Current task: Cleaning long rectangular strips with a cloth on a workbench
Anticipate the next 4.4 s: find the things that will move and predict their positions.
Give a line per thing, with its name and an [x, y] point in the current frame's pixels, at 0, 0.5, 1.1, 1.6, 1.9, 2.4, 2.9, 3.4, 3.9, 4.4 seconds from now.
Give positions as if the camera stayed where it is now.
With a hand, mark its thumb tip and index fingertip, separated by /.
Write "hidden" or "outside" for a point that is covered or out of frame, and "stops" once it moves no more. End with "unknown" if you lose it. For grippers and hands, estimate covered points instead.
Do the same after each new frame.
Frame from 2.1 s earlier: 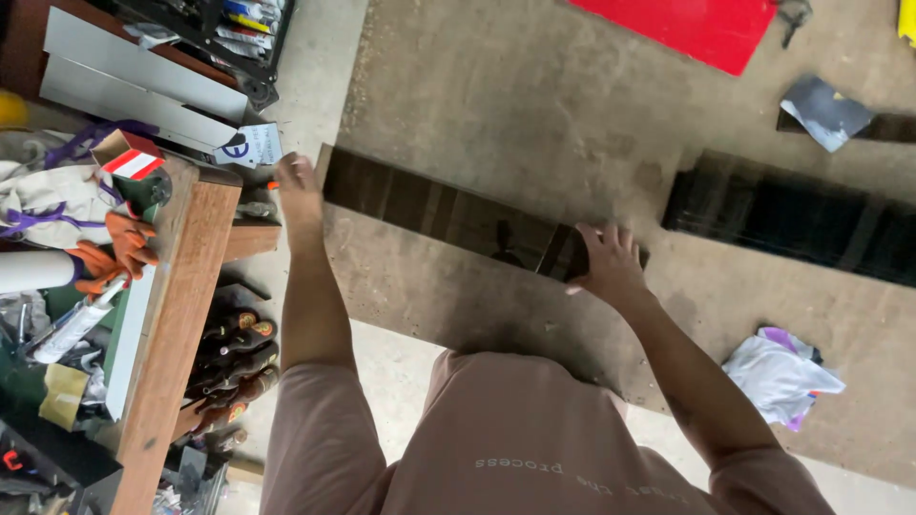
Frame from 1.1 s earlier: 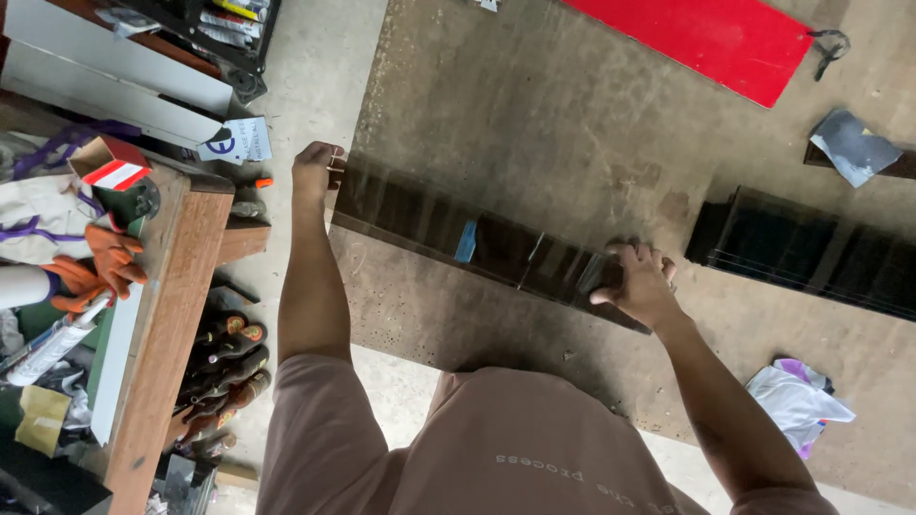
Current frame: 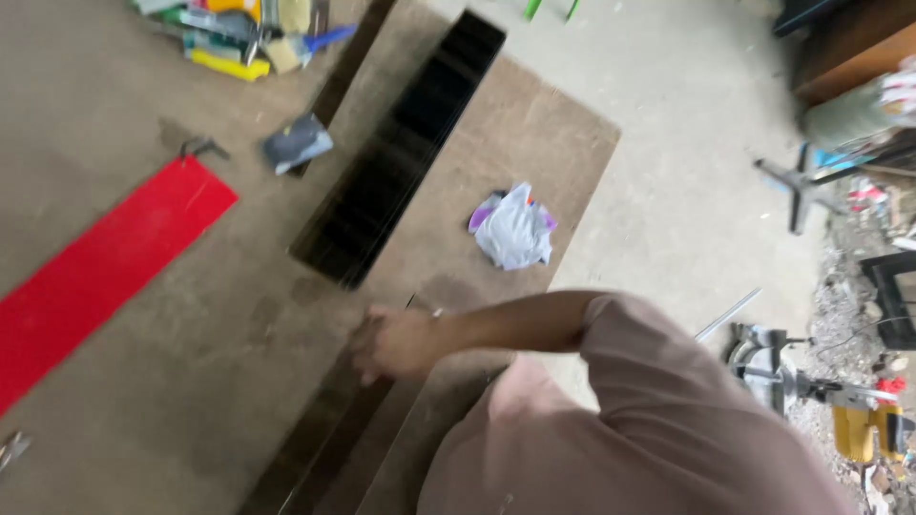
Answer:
long tinted glass strip: [343, 443] [453, 352] [496, 243] [503, 225] [507, 177] [513, 202] [518, 202] [542, 194] [563, 175] [498, 227]
white and purple cloth: [512, 227] [512, 227] [512, 227] [512, 227] [514, 230] [506, 209] [480, 253] [521, 270] [543, 207] [569, 112]
left hand: [193, 438]/[202, 446] outside [418, 398]/[421, 378] [408, 335]/[410, 319] [390, 275]/[398, 259] [427, 317]/[423, 289] [440, 320]/[442, 310] [472, 312]/[478, 331] [496, 307]/[508, 312] [456, 361]/[454, 351]
right hand: [366, 382]/[371, 361] [473, 228]/[480, 220] [508, 140]/[510, 138] [550, 162]/[550, 163] [516, 255]/[511, 235] [503, 233]/[512, 214] [472, 279]/[477, 246] [504, 311]/[487, 284] [546, 233]/[521, 208] [564, 110]/[552, 110]

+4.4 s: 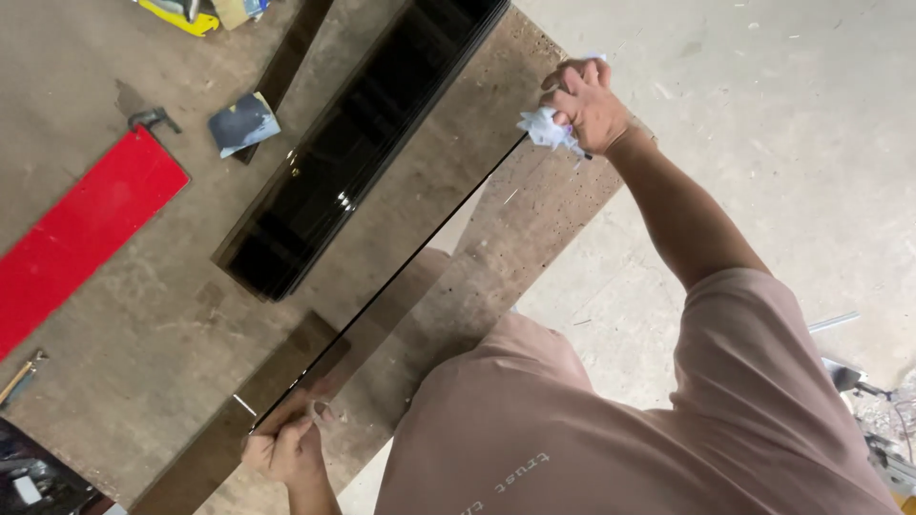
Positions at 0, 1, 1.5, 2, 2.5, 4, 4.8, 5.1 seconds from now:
long tinted glass strip: [415, 265] [449, 255] [441, 259] [444, 255] [418, 268] [448, 263] [454, 256] [414, 280]
white and purple cloth: [564, 112] [393, 315] [448, 247] [542, 135] [345, 375] [548, 130] [420, 310] [418, 283]
left hand: [306, 419]/[308, 407] [293, 398]/[340, 384] [293, 387]/[340, 373] [301, 382]/[343, 367] [287, 384]/[327, 374] [310, 394]/[335, 392] [341, 390]/[364, 389] [287, 428]/[330, 426]
right hand: [553, 111]/[543, 106] [386, 349]/[373, 305] [445, 247]/[446, 205] [522, 161]/[527, 130] [348, 431]/[329, 403] [546, 156]/[525, 135] [415, 346]/[402, 326] [421, 297]/[397, 304]

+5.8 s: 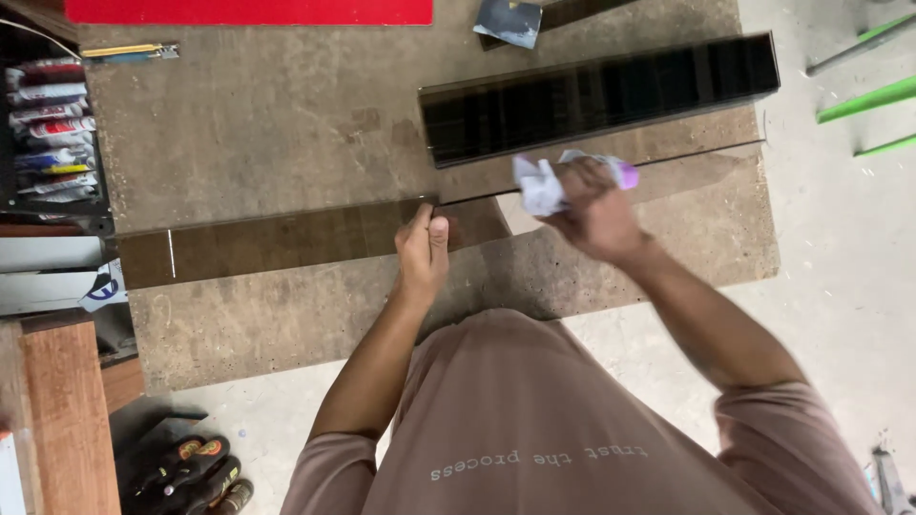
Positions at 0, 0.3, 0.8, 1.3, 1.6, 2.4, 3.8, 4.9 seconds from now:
long tinted glass strip: [601, 186] [587, 194] [581, 195] [569, 206] [566, 204] [525, 246] [542, 233] [549, 218]
white and purple cloth: [570, 183] [440, 199] [482, 184] [567, 181] [618, 175] [659, 178] [421, 260] [650, 214]
left hand: [436, 225]/[444, 218] [404, 258]/[447, 207] [395, 235]/[448, 207] [407, 217]/[423, 229] [402, 229]/[414, 244] [366, 297]/[382, 310] [362, 263]/[372, 278] [401, 258]/[398, 252]
right hand: [528, 218]/[543, 192] [411, 233]/[408, 223] [537, 198]/[525, 189] [509, 221]/[559, 167] [592, 196]/[603, 170] [621, 178]/[644, 163] [395, 330]/[410, 257] [689, 184]/[606, 198]

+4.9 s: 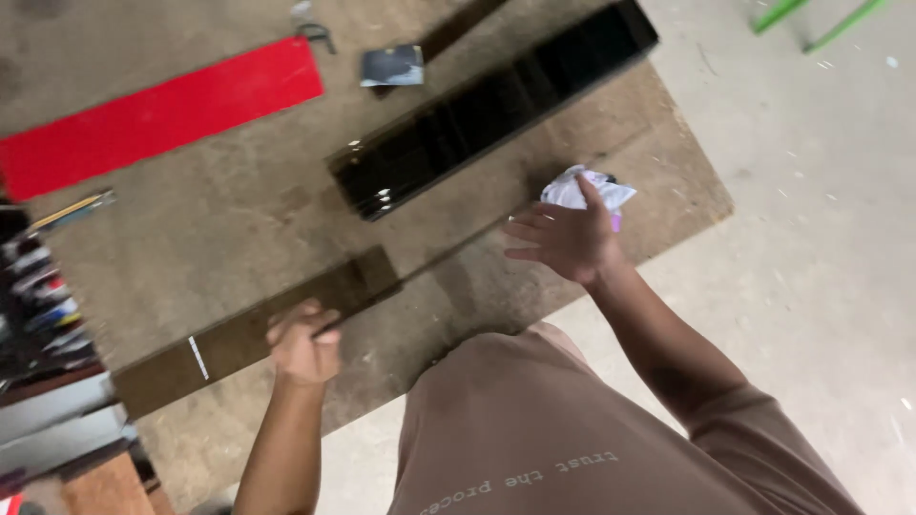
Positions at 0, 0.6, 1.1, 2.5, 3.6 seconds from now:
long tinted glass strip: [479, 240] [470, 224] [485, 124] [491, 106] [491, 106]
left hand: [332, 334]/[335, 325] [237, 348]/[242, 264] [306, 196]/[325, 183] [250, 203]/[235, 202] [236, 320]/[230, 317]
right hand: [584, 174]/[529, 203] [561, 183]/[553, 155] [527, 100]/[523, 77] [290, 428]/[297, 426] [224, 452]/[250, 447]

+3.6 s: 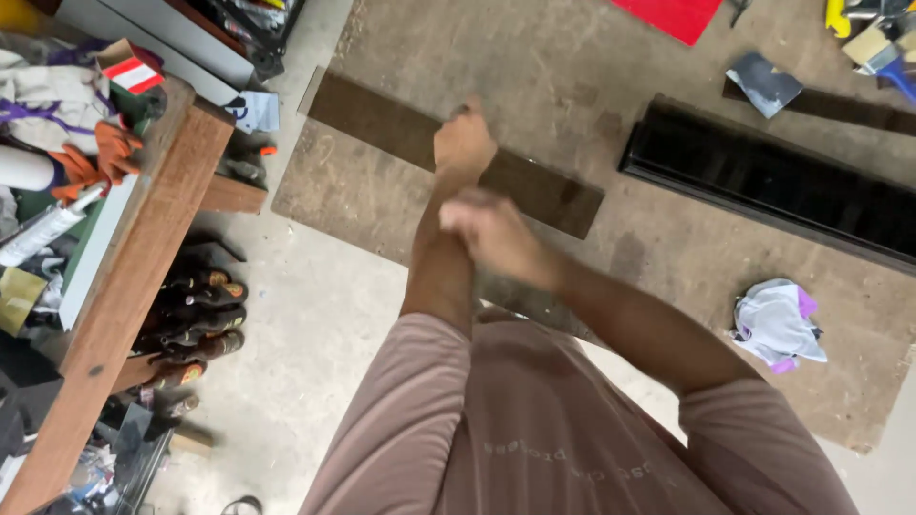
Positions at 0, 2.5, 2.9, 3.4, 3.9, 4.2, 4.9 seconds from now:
long tinted glass strip: [451, 152] [475, 176] [477, 177] [474, 177] [456, 168] [450, 168] [566, 202]
left hand: [489, 134]/[479, 126] [318, 66]/[315, 87] [332, 71]/[320, 88] [332, 78]/[320, 94] [300, 74]/[305, 100] [270, 87]/[283, 109] [379, 141]/[398, 142]
right hand: [436, 216]/[442, 231] [271, 182]/[294, 183] [270, 136]/[293, 145] [243, 187]/[263, 201] [454, 161]/[466, 117] [469, 176]/[478, 175] [586, 207]/[587, 211]

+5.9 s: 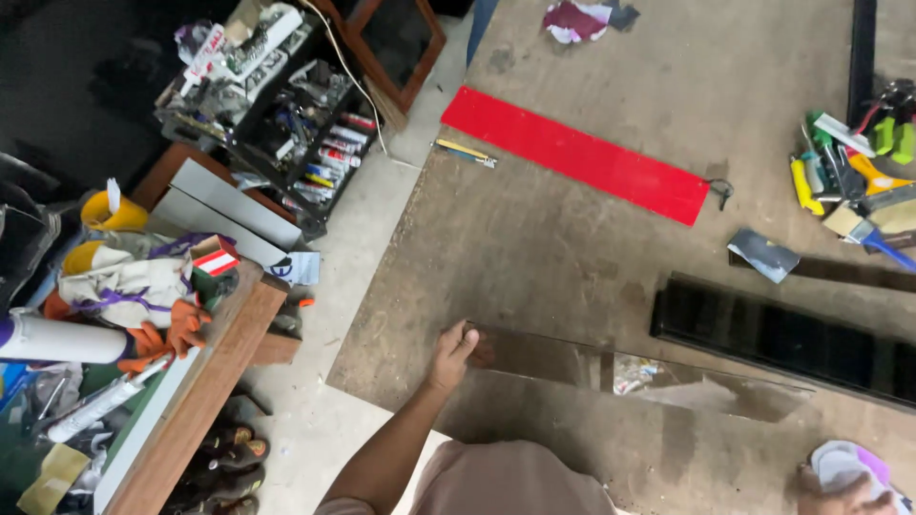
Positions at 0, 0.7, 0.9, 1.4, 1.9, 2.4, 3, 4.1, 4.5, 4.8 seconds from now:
long tinted glass strip: [637, 375] [633, 358] [623, 358] [641, 370] [618, 377] [617, 371] [669, 383] [607, 394] [599, 394] [564, 391]
white and purple cloth: [856, 478] [613, 334] [518, 307] [545, 338] [766, 402] [832, 426] [614, 372] [537, 386] [669, 404] [602, 394]
left hand: [472, 333]/[473, 345] [489, 330]/[485, 332] [489, 332]/[492, 332] [504, 345]/[501, 339] [473, 336]/[470, 341] [461, 332]/[454, 336] [505, 339]/[505, 342] [458, 351]/[478, 366] [445, 365]/[453, 385] [414, 364]/[417, 390]
right hand: [805, 462]/[858, 475] [637, 367]/[640, 353] [503, 337]/[512, 316] [522, 343]/[530, 327] [728, 407]/[747, 396] [828, 437]/[836, 445] [562, 369]/[589, 359] [511, 404]/[510, 394] [675, 429]/[676, 400] [590, 398]/[590, 377]

